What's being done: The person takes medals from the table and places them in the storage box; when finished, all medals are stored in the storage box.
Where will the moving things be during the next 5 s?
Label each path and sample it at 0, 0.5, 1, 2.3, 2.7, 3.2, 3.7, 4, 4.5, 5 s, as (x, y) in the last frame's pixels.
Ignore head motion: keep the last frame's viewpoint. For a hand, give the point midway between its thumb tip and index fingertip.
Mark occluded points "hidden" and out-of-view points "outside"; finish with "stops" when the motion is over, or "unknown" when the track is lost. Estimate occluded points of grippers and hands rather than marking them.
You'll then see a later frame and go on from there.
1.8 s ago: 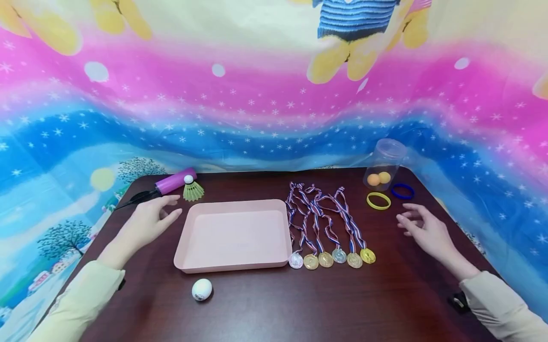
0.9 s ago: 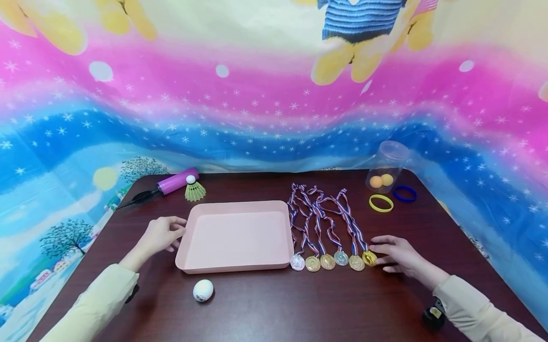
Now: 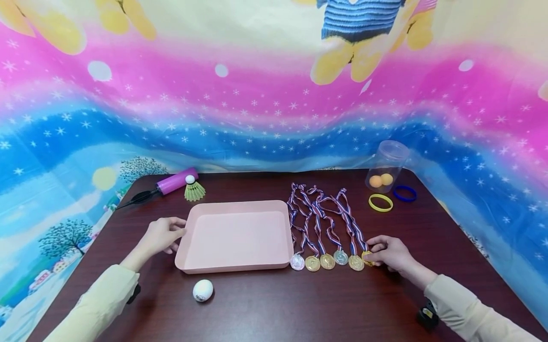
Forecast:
bright yellow-gold medal with striped ribbon: (368, 258) (368, 258) (369, 258) (333, 173) (289, 183) (280, 205) (280, 238) (280, 247) (281, 252) (283, 253)
right hand: (360, 251) (360, 254) (361, 250) (325, 162) (283, 174) (275, 196) (275, 229) (275, 237) stops

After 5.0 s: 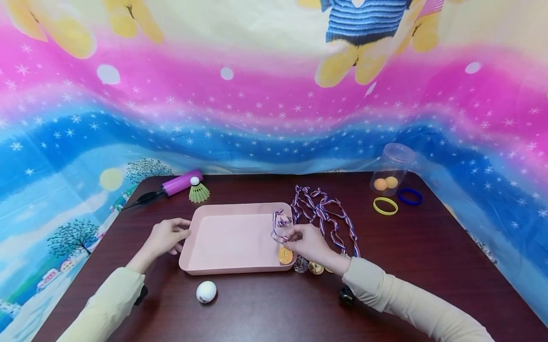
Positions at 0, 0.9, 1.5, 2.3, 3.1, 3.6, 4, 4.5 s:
pale gold medal with striped ribbon: (360, 268) (360, 268) (360, 268) (360, 268) (361, 268) (362, 267) (364, 264) (364, 248)
right hand: (280, 243) (283, 244) (284, 246) (314, 234) (351, 252) (350, 253) (353, 248) (354, 231)

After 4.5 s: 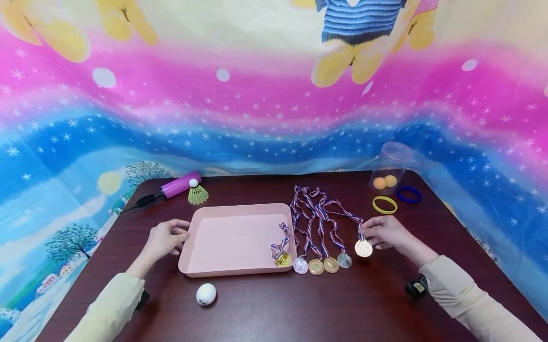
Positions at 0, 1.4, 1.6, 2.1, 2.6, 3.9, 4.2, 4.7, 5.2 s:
pale gold medal with striped ribbon: (363, 248) (295, 192) (282, 202) (273, 243) (272, 257) (270, 261) (271, 262) (268, 262) (264, 262)
right hand: (353, 230) (287, 171) (275, 182) (268, 225) (269, 239) (270, 247) (273, 244) (267, 250) (276, 246)

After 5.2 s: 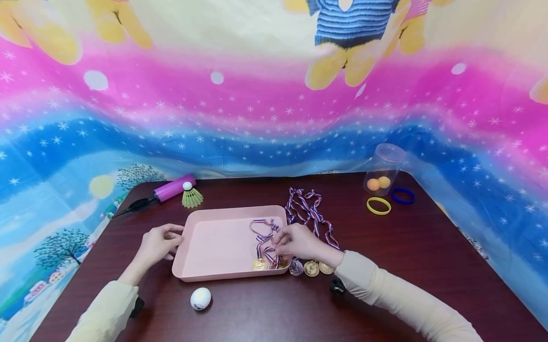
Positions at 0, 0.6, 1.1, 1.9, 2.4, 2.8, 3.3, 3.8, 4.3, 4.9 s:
silver medal with striped ribbon: (340, 262) (340, 262) (340, 262) (340, 263) (342, 262) (342, 259) (335, 224) (306, 181) (260, 209) (251, 236)
right hand: (272, 248) (320, 235) (332, 244) (330, 249) (332, 247) (332, 243) (328, 208) (297, 164) (253, 193) (248, 220)

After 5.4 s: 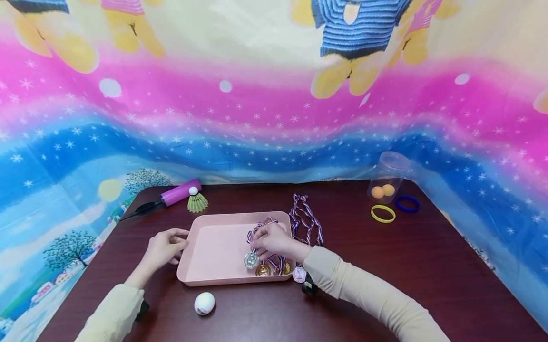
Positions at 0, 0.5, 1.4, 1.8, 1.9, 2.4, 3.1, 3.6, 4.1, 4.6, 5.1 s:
silver medal with striped ribbon: (251, 260) (248, 271) stops
right hand: (247, 244) (246, 256) (245, 258) (248, 257) (247, 257) (249, 258) (263, 240) (312, 237) (318, 252) (317, 252) (320, 249)

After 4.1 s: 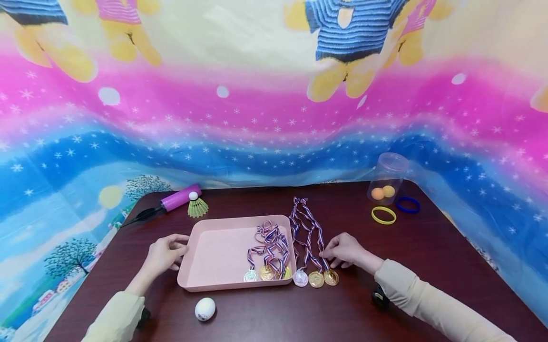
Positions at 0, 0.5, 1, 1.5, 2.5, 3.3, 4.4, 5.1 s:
gold medal with striped ribbon: (331, 277) (331, 277) (331, 272) (328, 267) (323, 222) (285, 206) (250, 249) (234, 277)
right hand: (318, 255) (318, 255) (320, 251) (320, 244) (318, 199) (278, 181) (246, 227) (235, 255)

